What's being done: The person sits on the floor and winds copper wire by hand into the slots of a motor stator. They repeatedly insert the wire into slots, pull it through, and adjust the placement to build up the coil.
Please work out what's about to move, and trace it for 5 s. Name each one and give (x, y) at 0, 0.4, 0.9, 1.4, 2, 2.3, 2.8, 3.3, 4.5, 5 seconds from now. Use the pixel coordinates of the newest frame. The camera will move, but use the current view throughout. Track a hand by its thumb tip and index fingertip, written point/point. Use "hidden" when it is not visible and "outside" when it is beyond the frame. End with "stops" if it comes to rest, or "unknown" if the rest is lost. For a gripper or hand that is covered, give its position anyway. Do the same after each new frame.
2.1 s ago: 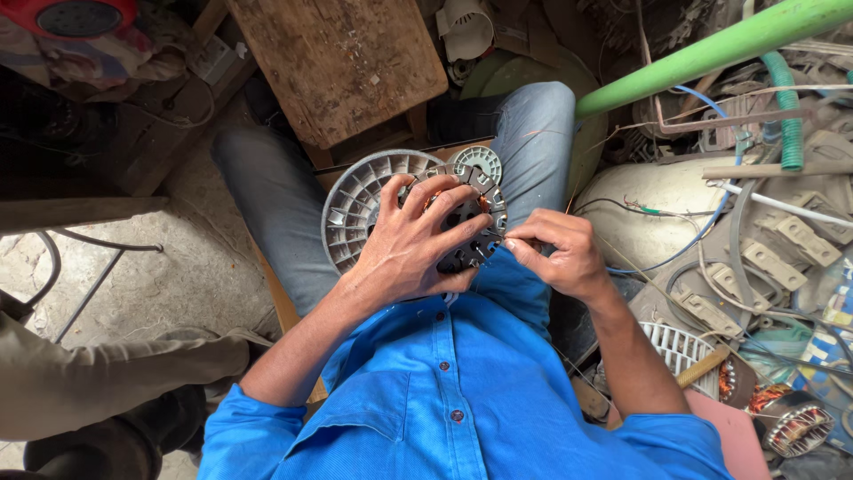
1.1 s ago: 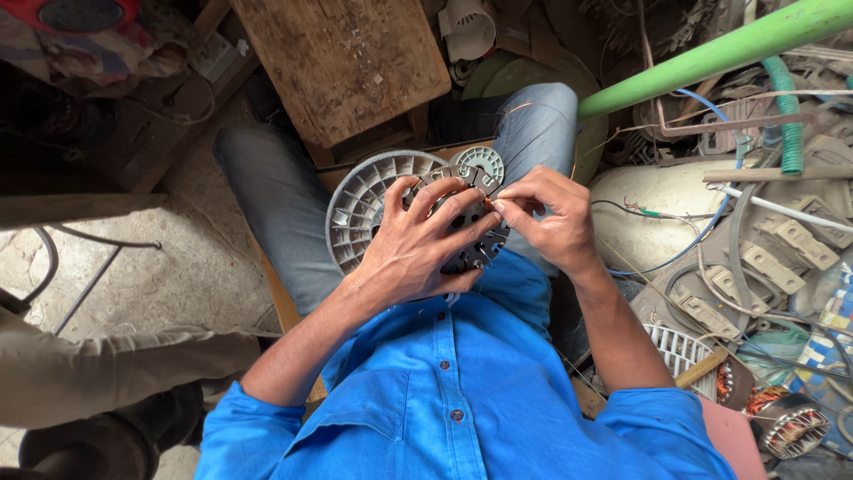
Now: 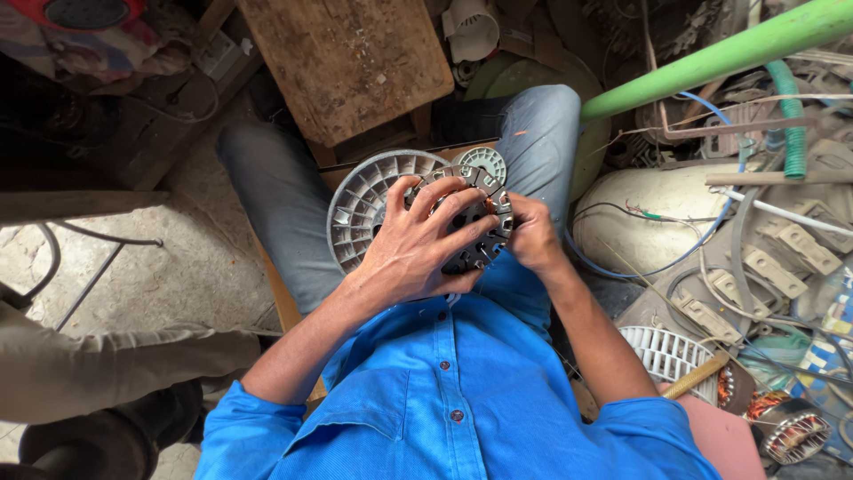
thin copper winding wire: (514, 220) (507, 241) (507, 242) (495, 224) (506, 204) (510, 207) (514, 231) (510, 238) (499, 204) (515, 206)
right hand: (490, 217)/(478, 203) (511, 247)/(513, 243) (515, 247)/(515, 239) (497, 230)/(499, 222) (513, 208)/(516, 201) (519, 209)/(514, 201) (506, 242)/(495, 229) (514, 247)/(513, 239) (502, 206)/(509, 199) (523, 209)/(523, 199)

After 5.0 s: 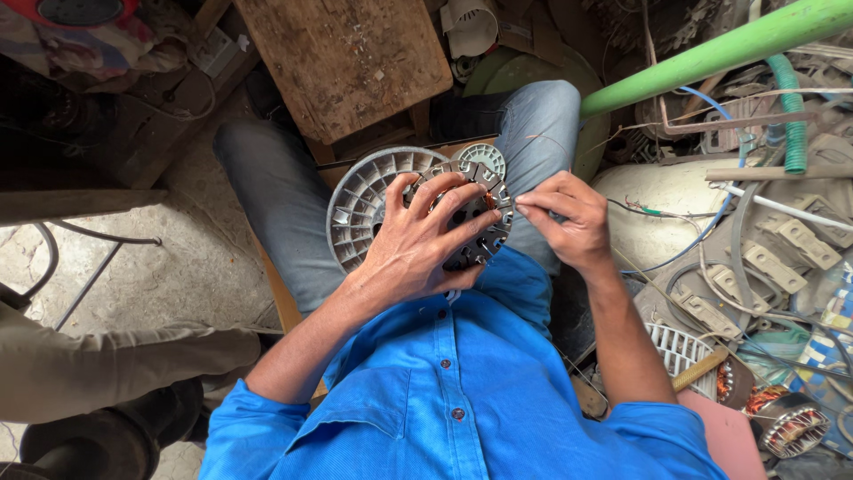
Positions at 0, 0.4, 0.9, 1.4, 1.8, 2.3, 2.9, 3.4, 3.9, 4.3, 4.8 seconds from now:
thin copper winding wire: (514, 203) (515, 221) (513, 234) (493, 217) (500, 201) (512, 205) (512, 230) (510, 237) (498, 211) (503, 203) (511, 199)
right hand: (522, 206)/(523, 196) (493, 230)/(487, 219) (517, 238)/(520, 231) (498, 222)/(499, 214) (505, 205)/(510, 197) (518, 207)/(519, 202) (505, 238)/(505, 232) (520, 241)/(519, 235) (502, 214)/(506, 205) (505, 207)/(512, 201) (513, 204)/(515, 197)

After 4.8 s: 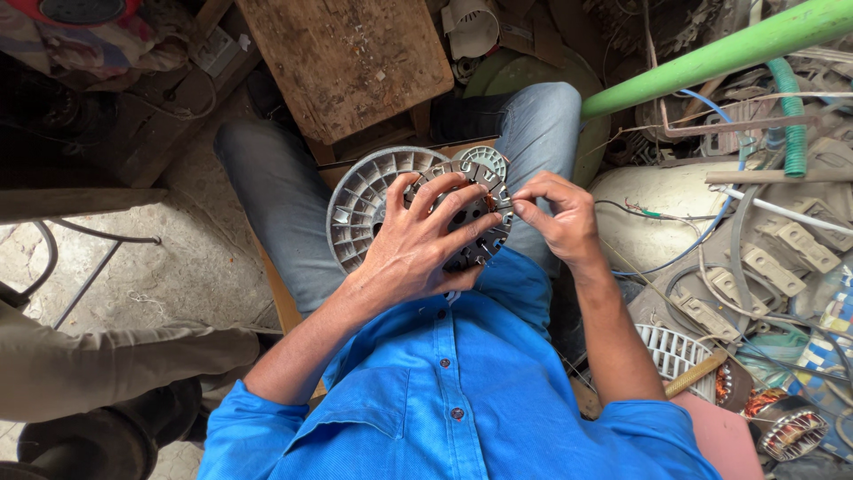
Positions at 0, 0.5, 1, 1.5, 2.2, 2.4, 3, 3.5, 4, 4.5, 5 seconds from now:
thin copper winding wire: (512, 200) (513, 230) (512, 221) (504, 141) (582, 186) (582, 193) (610, 172) (697, 213) (591, 217) (506, 198) (509, 191)
left hand: (474, 274)/(497, 217) (475, 275)/(497, 219) (474, 274)/(496, 215) (469, 271)/(490, 218) (470, 274)/(494, 219) (470, 273)/(494, 218) (473, 273)/(495, 218) (474, 274)/(497, 218) (470, 273)/(495, 219) (474, 272)/(496, 202) (427, 203)/(422, 168)
right hand: (514, 205)/(515, 198) (508, 244)/(509, 237) (511, 235)/(511, 224) (492, 127)/(492, 115) (591, 191)/(592, 179) (582, 203)/(598, 194) (655, 130)/(649, 113) (692, 198)/(728, 179) (612, 166)/(606, 160) (506, 208)/(513, 187) (514, 199)/(509, 185)

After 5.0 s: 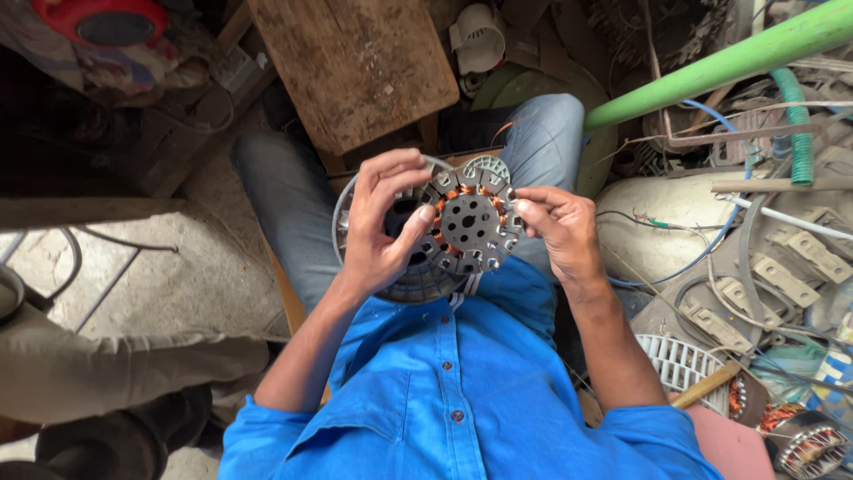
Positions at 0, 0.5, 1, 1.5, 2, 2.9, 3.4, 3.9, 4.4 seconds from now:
thin copper winding wire: (514, 200) (520, 196) (518, 195) (514, 188) (521, 202) (527, 231) (509, 238) (514, 202) (528, 202)
left hand: (432, 211)/(428, 176) (464, 225)/(467, 180) (466, 226)/(467, 179) (496, 268)/(507, 212) stops
right hand: (519, 208)/(514, 194) (522, 203)/(518, 190) (520, 200)/(517, 186) (518, 191)/(520, 181) (520, 202)/(519, 200) (532, 237)/(531, 233) (520, 242)/(519, 235) (519, 203)/(524, 196) (534, 206)/(531, 197)

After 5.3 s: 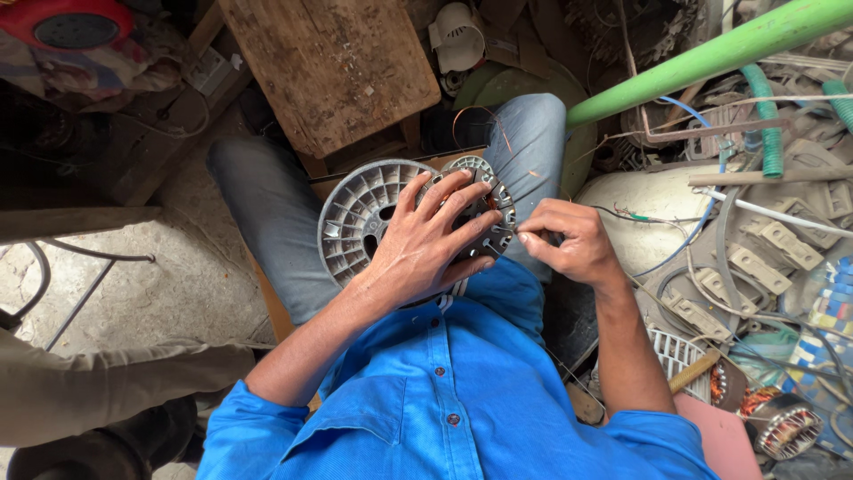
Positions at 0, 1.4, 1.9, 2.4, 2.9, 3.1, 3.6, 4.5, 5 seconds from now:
thin copper winding wire: (518, 232) (505, 236) (499, 201) (515, 204) (515, 204) (518, 228) (516, 236) (503, 203) (517, 202)
right hand: (525, 237)/(522, 229) (515, 241)/(513, 235) (504, 202)/(509, 196) (521, 208)/(523, 198) (496, 211)/(487, 200) (492, 234)/(489, 223) (521, 240)/(522, 237) (509, 207)/(511, 198) (521, 204)/(521, 196)

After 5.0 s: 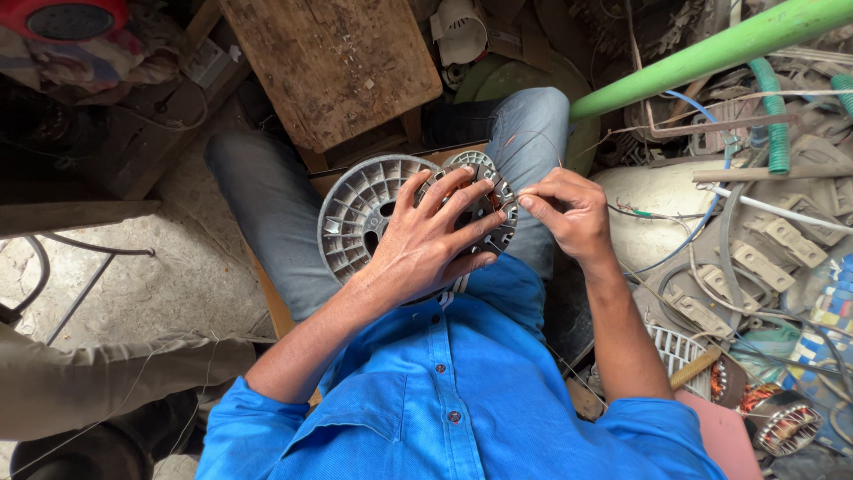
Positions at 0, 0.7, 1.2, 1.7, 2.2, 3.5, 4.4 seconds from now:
thin copper winding wire: (518, 197) (521, 223) (522, 235) (509, 198) (522, 203) (517, 230) (503, 202)
right hand: (522, 200)/(523, 191) (505, 226)/(490, 215) (532, 239)/(527, 231) (515, 205)/(517, 197) (530, 208)/(529, 198) (524, 235)/(525, 230) (506, 203)/(513, 193)

